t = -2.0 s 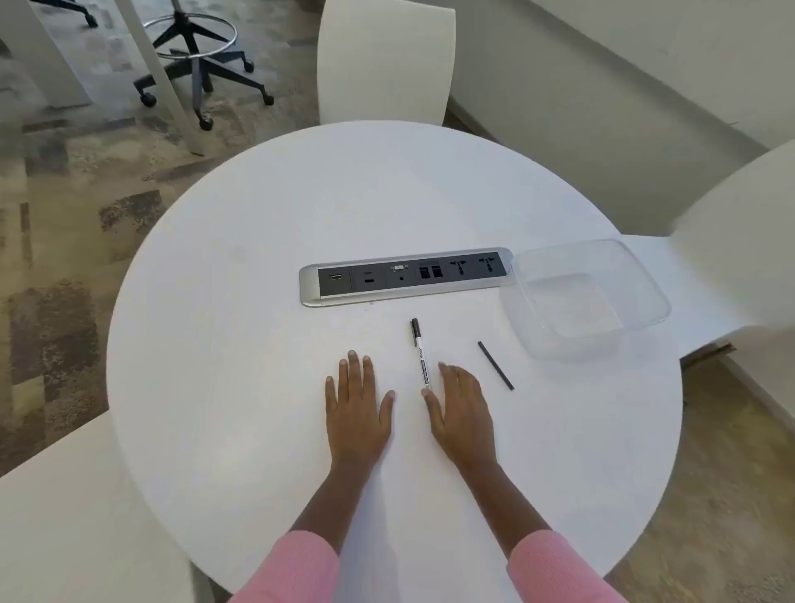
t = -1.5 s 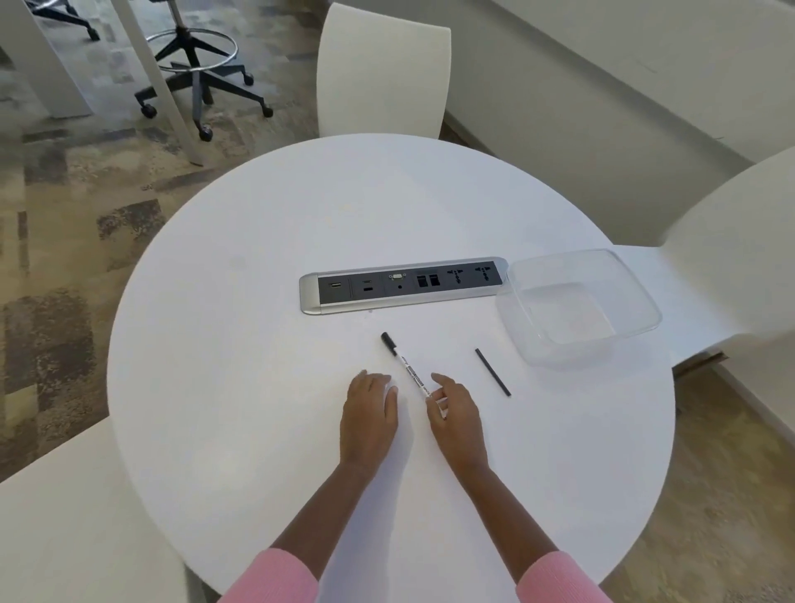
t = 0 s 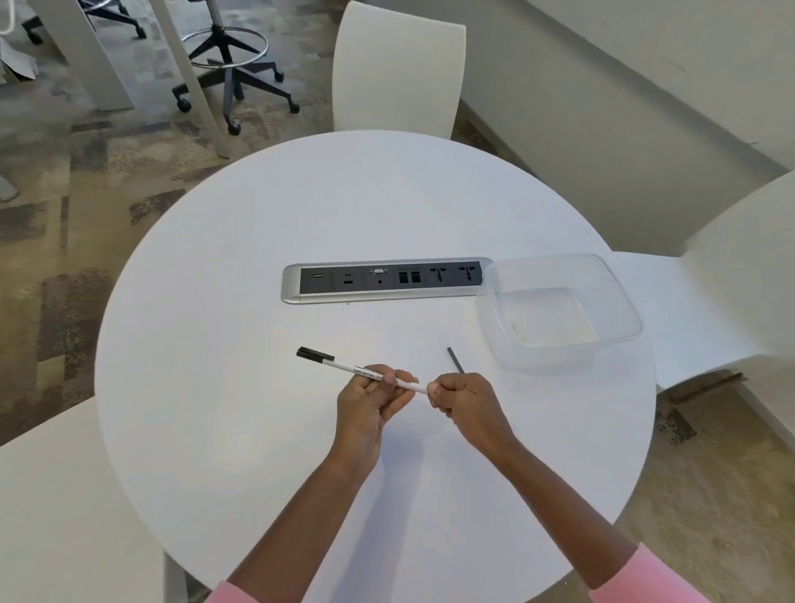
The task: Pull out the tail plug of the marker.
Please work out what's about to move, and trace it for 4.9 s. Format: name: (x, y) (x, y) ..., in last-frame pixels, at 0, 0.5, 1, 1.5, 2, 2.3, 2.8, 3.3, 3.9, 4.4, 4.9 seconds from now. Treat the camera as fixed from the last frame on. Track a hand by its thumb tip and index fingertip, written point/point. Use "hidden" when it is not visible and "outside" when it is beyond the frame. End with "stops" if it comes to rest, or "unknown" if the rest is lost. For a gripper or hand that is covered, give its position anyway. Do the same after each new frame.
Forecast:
white marker with black cap: (365, 372) (365, 365) (364, 368) (363, 363) (365, 367) (367, 365) (371, 369) (370, 360) (373, 347) (375, 344) (369, 334)
short black tail plug: hidden (433, 379) (434, 376) (434, 374) hidden hidden hidden (442, 373) hidden hidden (445, 345)
left hand: (394, 370)/(397, 375) (392, 361)/(396, 362) (394, 364)/(399, 371) (390, 359)/(395, 359) (395, 361)/(399, 366) (399, 360)/(401, 363) (403, 366)/(406, 370) (400, 356)/(402, 357) (404, 343)/(407, 345) (407, 338)/(410, 342) (399, 327)/(402, 328)
right hand: (432, 388)/(436, 410) (423, 381)/(428, 381) (431, 379)/(431, 404) (432, 379)/(431, 375) (435, 381)/(432, 403) (438, 376)/(430, 387) (442, 383)/(441, 406) (439, 379)/(439, 378) (441, 354)/(440, 381) (450, 351)/(448, 370) (441, 357)/(439, 345)

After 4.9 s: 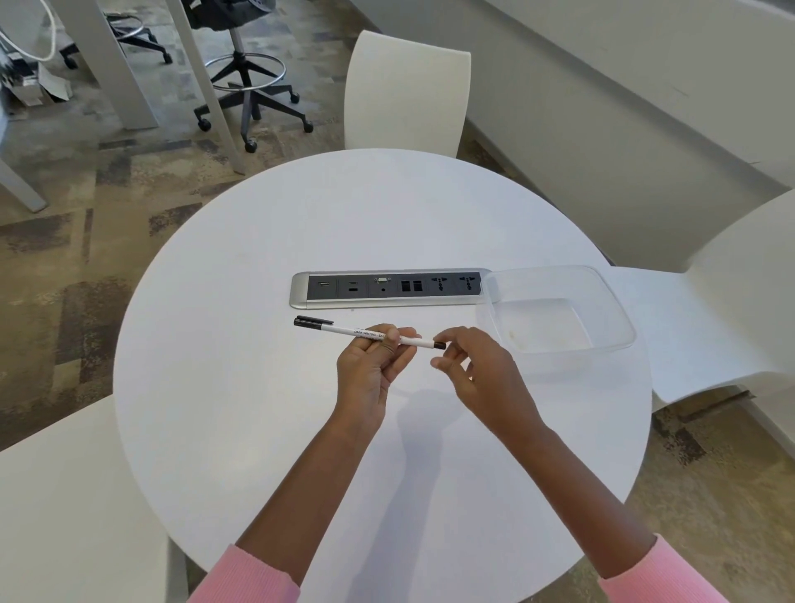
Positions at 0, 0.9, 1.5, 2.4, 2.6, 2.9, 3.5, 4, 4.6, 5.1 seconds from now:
short black tail plug: (440, 346) hidden hidden (437, 352) (436, 353) (435, 354) (435, 355) stops
right hand: (436, 357)/(434, 346) (441, 347)/(440, 354) (439, 346)/(433, 358) (434, 356)/(431, 348) (433, 352)/(432, 351) (436, 358)/(436, 372) (430, 362)/(432, 349) (431, 358)/(435, 361) (433, 360)/(428, 382) (429, 349)/(426, 368)

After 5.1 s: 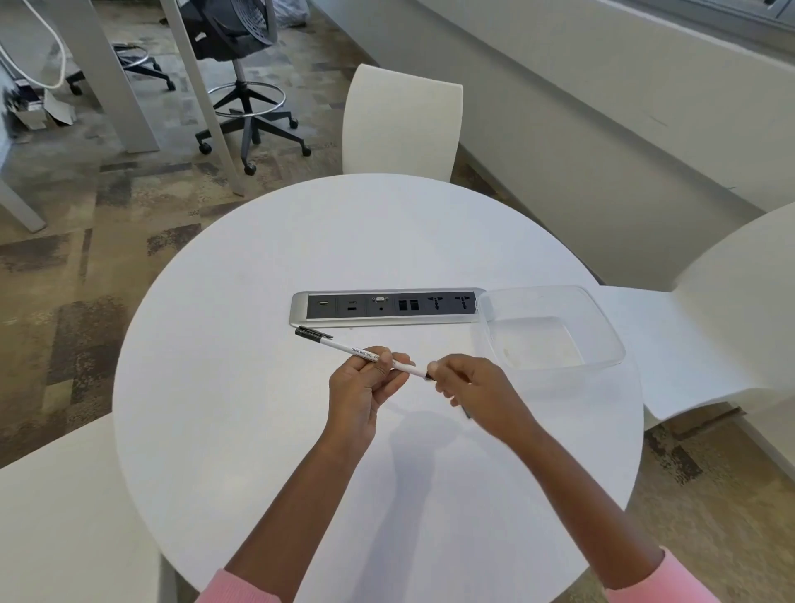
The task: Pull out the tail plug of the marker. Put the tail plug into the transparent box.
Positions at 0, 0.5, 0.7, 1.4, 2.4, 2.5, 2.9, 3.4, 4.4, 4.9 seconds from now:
white marker with black cap: (364, 354) (368, 355) (369, 356) (338, 352) (345, 374) (345, 373) (367, 378) (400, 395) (423, 373) (411, 381)
short black tail plug: (430, 377) (433, 377) (437, 378) (448, 380) (439, 399) (439, 398) hidden hidden hidden hidden
left hand: (390, 352)/(394, 355) (393, 351)/(399, 355) (396, 355)/(400, 358) (364, 350)/(367, 350) (368, 371)/(373, 373) (368, 372)/(373, 371) (383, 377)/(394, 379) (407, 388)/(419, 398) (367, 409)/(368, 389) (358, 412)/(349, 402)
right hand: (426, 366)/(424, 384) (434, 377)/(441, 386) (426, 377)/(433, 394) (457, 383)/(450, 400) (437, 405)/(445, 400) (434, 404)/(445, 399) (422, 377)/(416, 388) (398, 378)/(398, 397) (417, 376)/(414, 377) (405, 384)/(404, 383)

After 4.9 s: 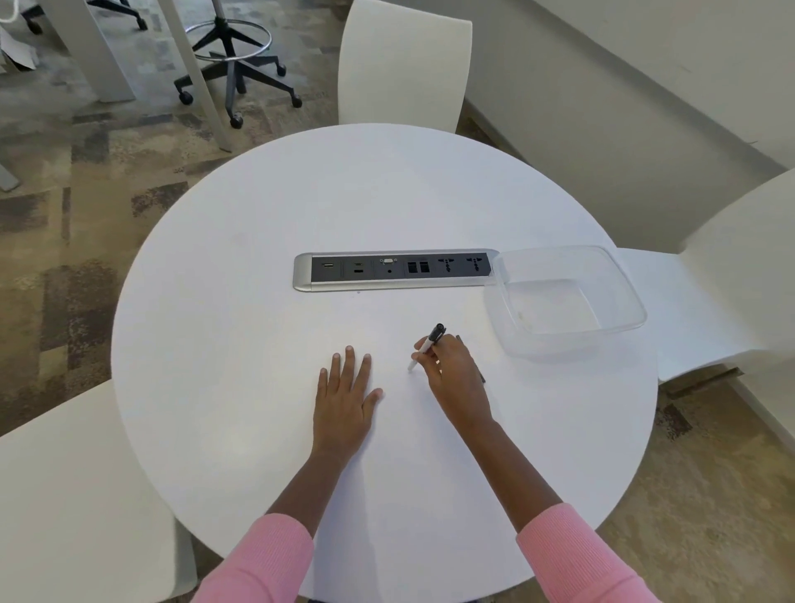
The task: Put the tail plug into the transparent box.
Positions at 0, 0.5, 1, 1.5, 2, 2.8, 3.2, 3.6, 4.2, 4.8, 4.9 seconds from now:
white marker with black cap: (426, 347) (432, 350) (466, 354) (445, 344) (429, 352) (448, 344) (458, 309) (444, 306) (439, 368) (418, 355) (417, 356)
blue ink core: hidden hidden hidden hidden hidden (406, 369) (397, 349) (394, 338) stops
right hand: (420, 350)/(419, 349) (428, 353)/(423, 353) (465, 343)/(457, 348) (437, 347)/(434, 341) (421, 357)/(421, 360) (432, 351)/(427, 351) (438, 315)/(434, 314) (429, 317)/(431, 308) (436, 373)/(445, 366) (419, 368)/(421, 352) (419, 370)/(419, 353)

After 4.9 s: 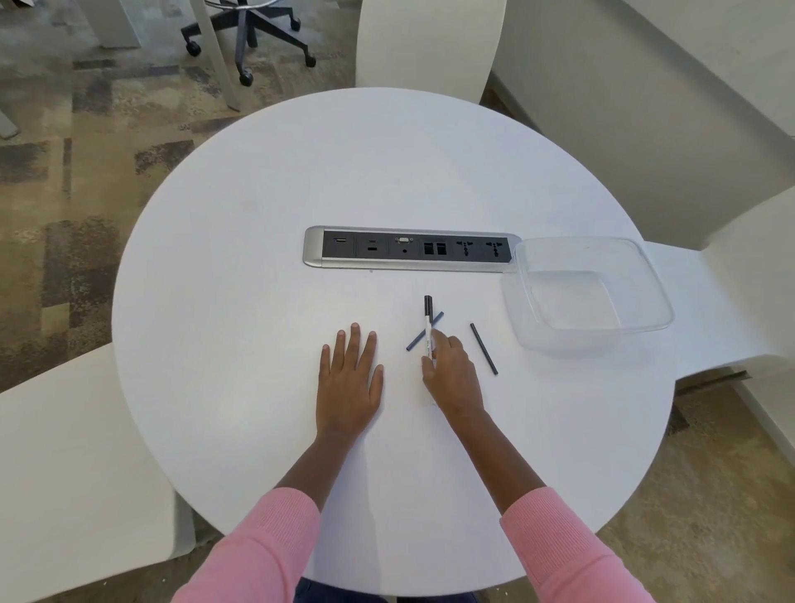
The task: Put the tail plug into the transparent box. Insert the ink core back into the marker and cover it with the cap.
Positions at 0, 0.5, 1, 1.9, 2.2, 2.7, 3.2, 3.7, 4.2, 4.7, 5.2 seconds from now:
white marker with black cap: (430, 342) (437, 359) (441, 354) (439, 356) (439, 356) (439, 356) (439, 356) (439, 356) (439, 356) (439, 348) (427, 341)
blue ink core: (425, 332) (425, 332) (425, 332) (411, 325) (441, 302) (588, 272) (570, 300) stops
left hand: (373, 368)/(366, 340) (374, 369)/(366, 340) (374, 369)/(366, 340) (373, 370)/(365, 341) (372, 370)/(364, 342) (378, 365)/(369, 342) (394, 360)/(384, 340) (396, 358)/(386, 338) (394, 364)/(386, 343) (394, 361)/(386, 344) (396, 354)/(387, 327)
right hand: (431, 357)/(432, 339) (435, 366)/(444, 339) (436, 356)/(444, 334) (424, 342)/(414, 335) (443, 305)/(433, 303) (584, 272)/(576, 270) (576, 293)/(561, 296) (601, 256)/(585, 253) (494, 310)/(481, 309) (436, 352)/(436, 347) (434, 353)/(428, 345)

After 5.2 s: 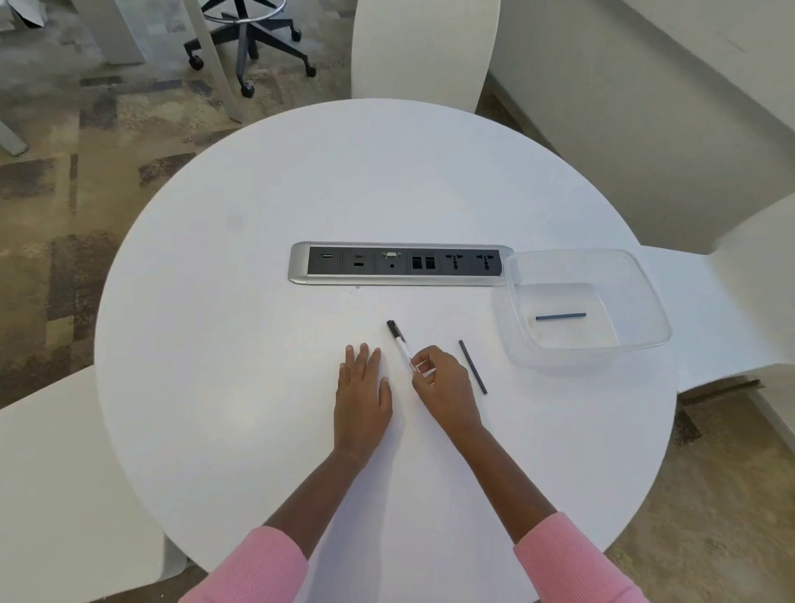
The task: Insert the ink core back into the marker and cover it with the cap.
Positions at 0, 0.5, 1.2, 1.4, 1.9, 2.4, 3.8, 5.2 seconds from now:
white marker with black cap: (412, 361) (390, 365) (378, 363) (379, 363) (388, 356) (389, 357) (375, 357) (374, 352)
short black tail plug: (440, 370) (440, 370) (440, 370) (440, 370) (440, 370) (440, 370) (443, 340) (439, 333)
black ink core: (473, 367) (473, 367) (474, 365) (476, 368) (477, 321) (457, 321) hidden hidden
left hand: (380, 375)/(373, 346) (403, 364)/(425, 366) (397, 360)/(399, 359) (398, 357)/(397, 356) (405, 342)/(407, 344) (411, 339)/(415, 340) (391, 343)/(393, 345) (392, 341)/(391, 342)
right hand: (419, 373)/(413, 365) (411, 369)/(407, 368) (486, 374)/(488, 376) (484, 383)/(485, 388) (460, 326)/(460, 320) (443, 330)/(441, 316) (459, 350)/(454, 346) (461, 339)/(451, 331)

